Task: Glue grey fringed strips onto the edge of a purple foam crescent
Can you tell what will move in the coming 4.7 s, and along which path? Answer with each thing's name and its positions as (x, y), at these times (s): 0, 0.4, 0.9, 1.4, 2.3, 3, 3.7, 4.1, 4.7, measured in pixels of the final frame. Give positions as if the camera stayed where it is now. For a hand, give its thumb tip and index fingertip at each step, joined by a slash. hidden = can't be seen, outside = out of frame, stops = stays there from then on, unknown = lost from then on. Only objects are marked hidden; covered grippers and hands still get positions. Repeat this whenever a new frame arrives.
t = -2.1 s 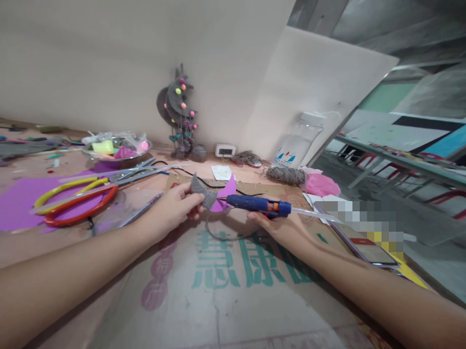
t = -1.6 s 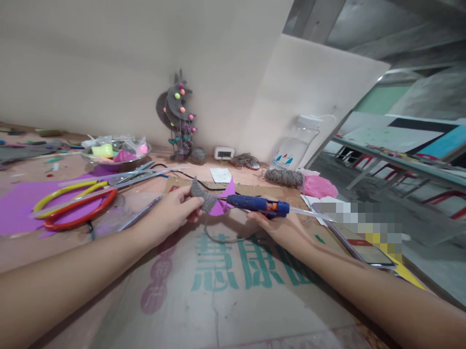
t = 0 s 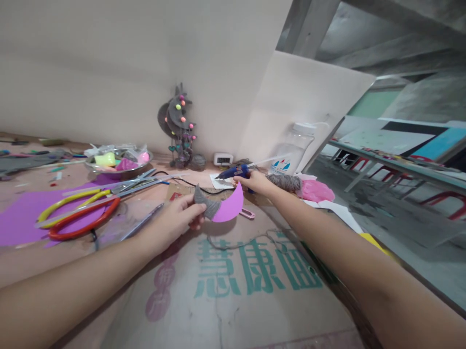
purple crescent partly covered in grey yarn: (218, 208) (212, 199) (217, 211) (221, 221) (225, 225) (228, 224) (229, 226) (221, 218) (216, 223)
strand of grey yarn: (237, 244) (237, 244) (207, 238) (229, 218) (235, 215) (233, 218) (233, 217) (229, 216) (227, 218)
left hand: (209, 206)/(206, 211) (205, 200)/(203, 203) (208, 206)/(211, 200) (223, 234)/(220, 214) (223, 230)/(217, 221) (216, 236)/(216, 221) (214, 235)/(216, 224) (210, 209)/(213, 197) (208, 210)/(218, 198)
right hand: (234, 178)/(239, 181) (247, 197)/(247, 203) (214, 237)/(213, 240) (235, 211)/(238, 221) (240, 202)/(245, 214) (237, 204)/(243, 215) (237, 204)/(243, 216) (235, 206)/(237, 217) (233, 214)/(231, 217)

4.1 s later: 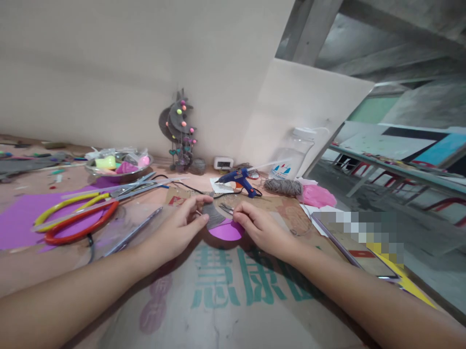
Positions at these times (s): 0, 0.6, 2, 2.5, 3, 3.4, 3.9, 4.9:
purple crescent partly covered in grey yarn: (220, 224) (216, 229) (218, 232) (218, 232) (217, 232) (215, 234) (213, 236) (217, 243)
strand of grey yarn: (229, 222) (226, 224) (266, 239) (266, 239) hidden hidden hidden hidden
left hand: (209, 215)/(213, 202) (207, 215)/(217, 203) (209, 218)/(217, 207) (211, 218)/(217, 209) (210, 218)/(218, 209) (207, 221)/(215, 215) (206, 221)/(213, 217) (218, 224)/(220, 230)

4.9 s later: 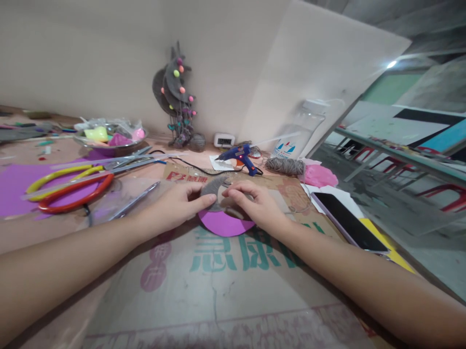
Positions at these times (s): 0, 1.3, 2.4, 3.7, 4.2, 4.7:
small pink thread snips: (228, 185) (232, 185) (227, 195) stops
left hand: (218, 196)/(220, 203) (214, 195)/(214, 203) (213, 191)/(209, 197) stops
right hand: (228, 191)/(224, 197) (238, 187)/(233, 185) (231, 199)/(227, 191) stops

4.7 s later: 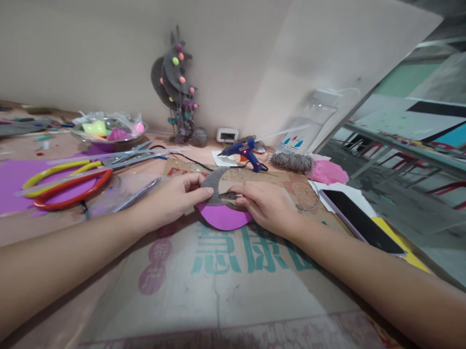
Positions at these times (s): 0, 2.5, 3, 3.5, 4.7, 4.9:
purple crescent partly covered in grey yarn: (216, 206) (217, 207) (218, 202) (221, 201) (226, 202) (227, 197)
small pink thread snips: (230, 197) (240, 185) (240, 185) (240, 185) (242, 175) (269, 146)

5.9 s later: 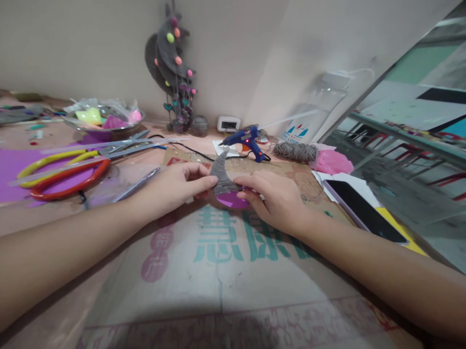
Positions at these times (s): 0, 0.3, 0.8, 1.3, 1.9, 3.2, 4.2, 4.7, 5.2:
right hand: (240, 191)/(234, 182) (236, 193)/(232, 181) (233, 198)/(230, 186) (237, 191)/(234, 184) (236, 192)/(234, 186) (236, 193)/(237, 184) (239, 191)/(239, 182) (238, 195)/(237, 188) (235, 195)/(235, 190)

